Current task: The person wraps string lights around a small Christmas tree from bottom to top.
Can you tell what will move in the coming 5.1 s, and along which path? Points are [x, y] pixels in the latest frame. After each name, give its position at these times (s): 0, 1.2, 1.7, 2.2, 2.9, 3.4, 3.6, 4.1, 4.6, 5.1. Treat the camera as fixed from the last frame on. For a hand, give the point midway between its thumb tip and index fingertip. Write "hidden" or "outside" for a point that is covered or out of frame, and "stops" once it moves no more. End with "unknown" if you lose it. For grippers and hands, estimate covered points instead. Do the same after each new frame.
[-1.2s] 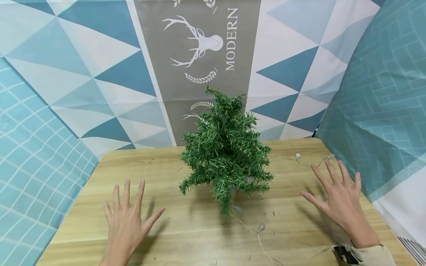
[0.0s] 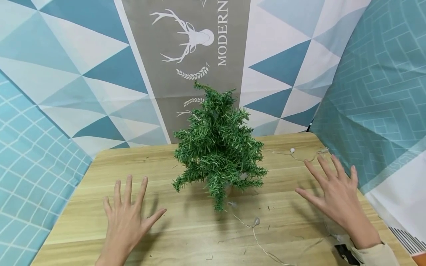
string lights with small white bulbs: [293, 255] [293, 255] [293, 255] [293, 255] [330, 218] [330, 220] [330, 220] [270, 253] [245, 220] [283, 212]
left hand: [150, 197] [186, 220] [216, 237] [232, 224] [234, 232] [231, 228] [229, 223] [213, 218] [200, 223] [211, 216]
right hand: [300, 177] [251, 215] [241, 219] [242, 223] [244, 230] [241, 233] [239, 229] [231, 237] [252, 226] [269, 209]

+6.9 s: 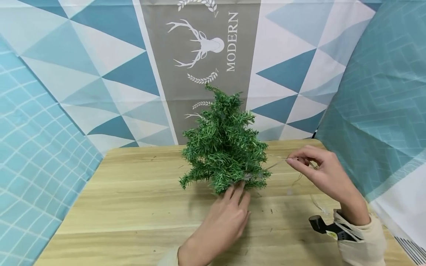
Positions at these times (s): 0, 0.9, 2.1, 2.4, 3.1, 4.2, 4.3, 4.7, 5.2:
string lights with small white bulbs: [293, 177] [291, 173] [297, 175] [298, 171] [312, 163] [325, 159] [327, 157] [326, 158] [330, 151]
left hand: [246, 204] [242, 207] [246, 201] [240, 201] [242, 200] [238, 204] [237, 204] [238, 206] [237, 225]
right hand: [287, 162] [293, 174] [290, 176] [293, 168] [313, 154] [329, 137] [329, 134] [347, 131] [339, 111]

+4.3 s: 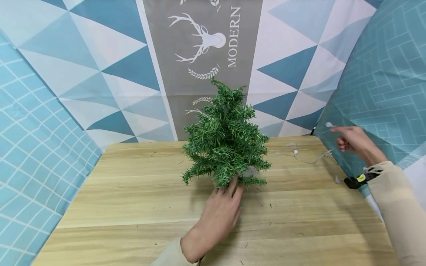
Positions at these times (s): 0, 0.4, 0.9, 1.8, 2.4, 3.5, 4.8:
string lights with small white bulbs: [325, 152] [325, 152] [328, 146] [290, 112] [281, 95] [235, 65] [204, 82]
left hand: [238, 197] [239, 199] [239, 217] [180, 135] [178, 60] [186, 58] [175, 74]
right hand: [328, 130] [345, 126] [337, 107] [304, 56] [270, 30] [223, 48] [258, 105]

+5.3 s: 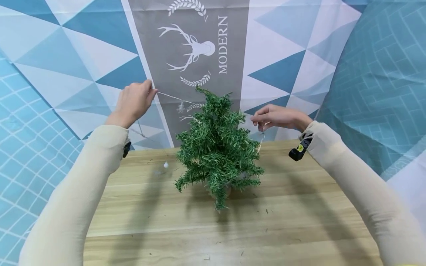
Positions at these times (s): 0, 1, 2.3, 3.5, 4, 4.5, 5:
string lights with small white bulbs: [186, 103] [157, 129] [136, 170] [152, 178] [157, 183] [161, 189] [165, 183]
left hand: [148, 91] [119, 122] [105, 146] [142, 172] [153, 176] [154, 164] [154, 159]
right hand: [251, 123] [241, 134] [263, 155] [178, 208] [150, 201] [155, 204] [158, 199]

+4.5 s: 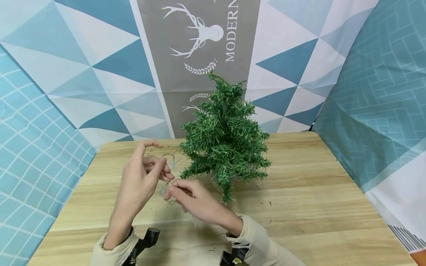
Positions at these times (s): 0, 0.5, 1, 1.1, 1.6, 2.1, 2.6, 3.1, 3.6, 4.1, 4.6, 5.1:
string lights with small white bulbs: [168, 181] [170, 175] [170, 181] [171, 181] [178, 185] [194, 175] [216, 163] [237, 155] [251, 153] [258, 156] [267, 158] [287, 153]
left hand: [160, 156] [158, 150] [156, 164] [156, 165] [154, 162] [161, 160] [171, 157] [181, 157] [188, 155] [184, 160] [190, 164] [186, 166]
right hand: [162, 196] [165, 192] [174, 203] [178, 203] [186, 206] [210, 194] [241, 173] [269, 159] [287, 152] [302, 145] [323, 151] [352, 148]

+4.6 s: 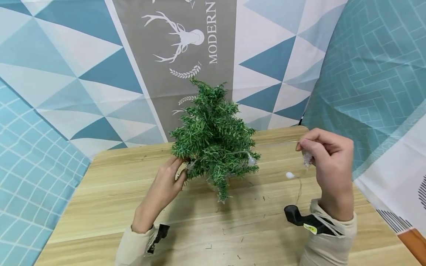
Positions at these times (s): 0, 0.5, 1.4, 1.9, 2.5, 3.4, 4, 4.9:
string lights with small white bulbs: [253, 154] [270, 148] [263, 160] [263, 154] [257, 151] [256, 149] [258, 141] [248, 107]
left hand: [181, 166] [178, 168] [236, 193] [245, 177] [237, 183] [231, 181] [228, 187] [231, 182]
right hand: [301, 143] [327, 139] [309, 149] [300, 138] [285, 134] [273, 122] [261, 119] [251, 80]

